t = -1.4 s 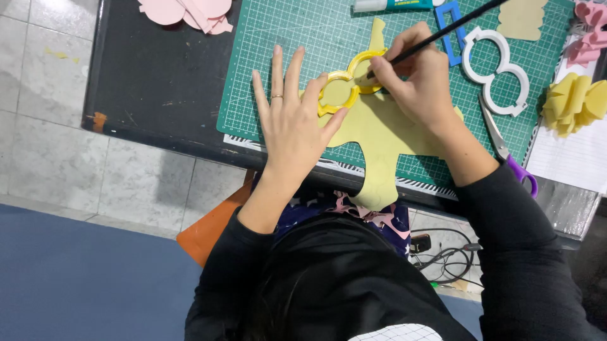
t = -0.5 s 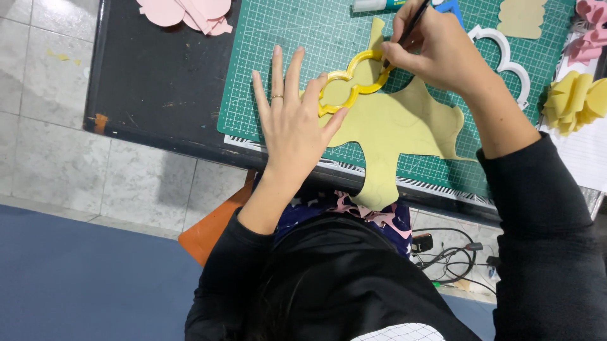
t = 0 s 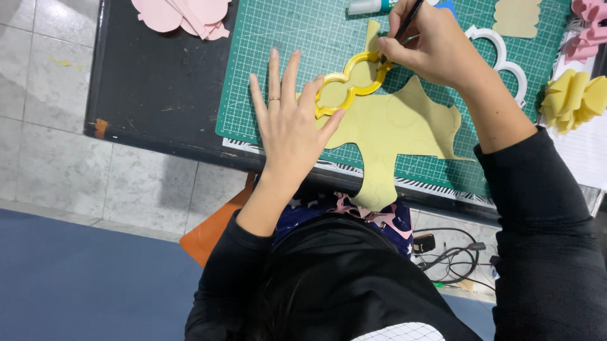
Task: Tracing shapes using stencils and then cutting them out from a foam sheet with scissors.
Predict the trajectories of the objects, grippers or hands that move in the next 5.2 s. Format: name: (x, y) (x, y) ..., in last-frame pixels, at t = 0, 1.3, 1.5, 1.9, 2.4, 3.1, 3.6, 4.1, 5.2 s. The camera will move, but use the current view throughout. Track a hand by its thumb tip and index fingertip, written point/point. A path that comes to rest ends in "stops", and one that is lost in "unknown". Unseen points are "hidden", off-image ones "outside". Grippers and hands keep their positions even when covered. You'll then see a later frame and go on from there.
white double-circle stencil: (495, 69) (478, 72) (481, 65) (484, 54) (363, 123) stops
black pencil: (407, 23) (506, 127) (509, 123) (510, 120) (436, 154) stops
left hand: (342, 109)/(321, 81) (370, 7)/outside (366, 94)/(363, 60) (364, 168)/(366, 130) (350, 145)/(335, 85) (349, 141)/(344, 91) (349, 142)/(346, 88) (349, 141)/(346, 88) (348, 134)/(342, 83)
right hand: (378, 45)/(393, 37) (489, 115)/(512, 86) (492, 113)/(518, 90) (505, 104)/(527, 86) (406, 150)/(417, 133) stops

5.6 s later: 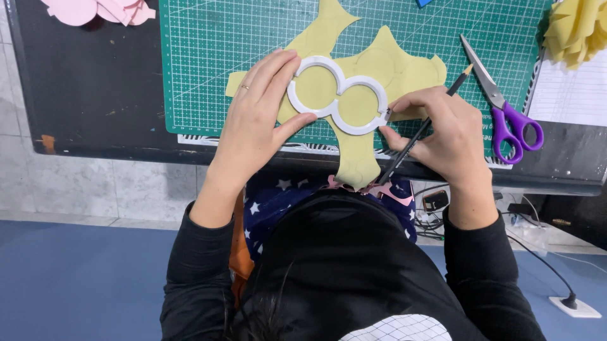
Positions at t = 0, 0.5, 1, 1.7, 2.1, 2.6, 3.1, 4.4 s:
left hand: (317, 116)/(299, 59) (319, 119)/(303, 65) (319, 120)/(304, 66) (318, 123)/(299, 75) (318, 123)/(299, 76) (319, 124)/(300, 73) (322, 128)/(301, 73) (323, 114)/(303, 57)

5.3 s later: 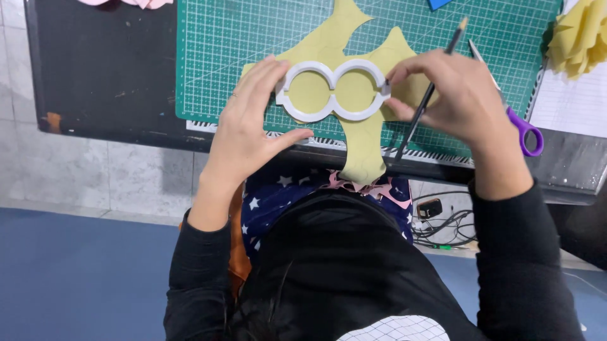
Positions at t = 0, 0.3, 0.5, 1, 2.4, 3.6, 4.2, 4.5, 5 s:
white double-circle stencil: (333, 91) (328, 88) (331, 87) (354, 96) (345, 97) stops
black pencil: (432, 89) (422, 70) (429, 75) (435, 133) stops
left hand: (314, 132)/(286, 66) (314, 128)/(289, 71) (315, 126)/(286, 65) (336, 116)/(315, 52) (336, 113)/(324, 53) (333, 117)/(323, 50) (331, 117)/(322, 66) stops
right hand: (391, 96)/(402, 75) (392, 81)/(392, 61) (391, 83)/(398, 62) (399, 132)/(413, 110) (389, 129)/(403, 114) stops

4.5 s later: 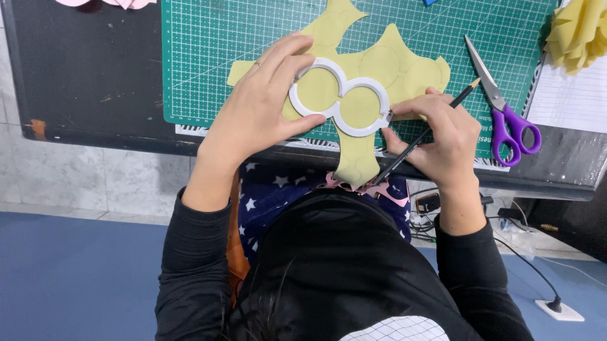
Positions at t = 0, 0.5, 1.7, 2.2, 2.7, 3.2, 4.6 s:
black pencil: (428, 131) (428, 130) (429, 130) (430, 132) (455, 86) (393, 69) (376, 138)
left hand: (325, 115)/(312, 61) (324, 113)/(312, 60) (324, 112)/(316, 56) (326, 114)/(324, 59) (328, 118)/(322, 62) (329, 119)/(321, 64) (330, 108)/(318, 59)
right hand: (385, 124)/(399, 110) (386, 123)/(401, 108) (387, 123)/(400, 110) (388, 125)/(399, 114) (405, 76)/(426, 67) (325, 68)/(352, 64) (341, 98)/(352, 105)

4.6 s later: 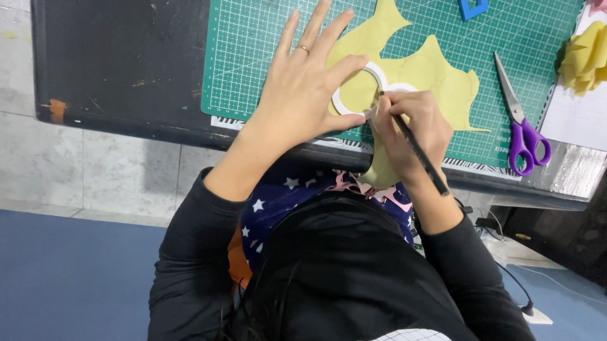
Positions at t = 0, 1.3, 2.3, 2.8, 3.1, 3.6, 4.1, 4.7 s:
black pencil: (414, 142) (469, 120) (407, 44) (428, 37) (488, 72) (481, 78) (476, 128) (465, 166)
right hand: (379, 101)/(394, 109) (410, 97)/(433, 101) (386, 58)/(397, 42) (405, 42)/(420, 29) (415, 80)/(448, 73) (410, 83)/(443, 78) (424, 99)/(445, 106) (427, 120)/(443, 130)

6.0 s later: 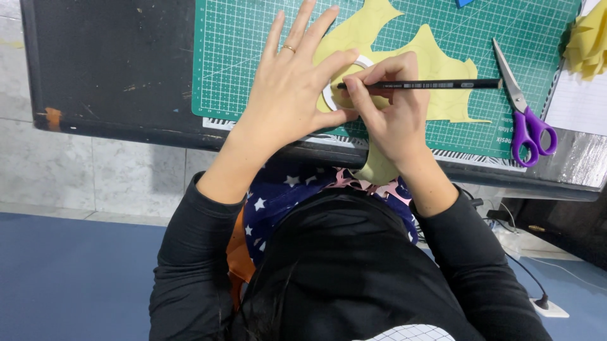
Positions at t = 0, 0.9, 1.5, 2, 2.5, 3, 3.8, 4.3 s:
white double-circle stencil: (367, 95) (369, 97) (370, 96) (369, 95) (370, 95) (369, 95) (367, 95) (336, 49)
black pencil: (417, 85) (416, 44) (461, 113) (457, 113) (472, 83) (462, 62) (558, 95) hidden
left hand: (354, 110)/(355, 58) (352, 113)/(355, 56) (349, 112)/(353, 55) (349, 112)/(352, 56) (350, 111)/(354, 54) (350, 111)/(354, 56) (353, 102)/(352, 53) (323, 66)/(306, 10)
right hand: (347, 82)/(373, 78) (374, 74)/(394, 60) (393, 99)/(418, 101) (391, 98)/(416, 97) (401, 106)/(418, 102) (415, 97)/(431, 88) (516, 80)/(539, 79) (595, 296)/(595, 308)

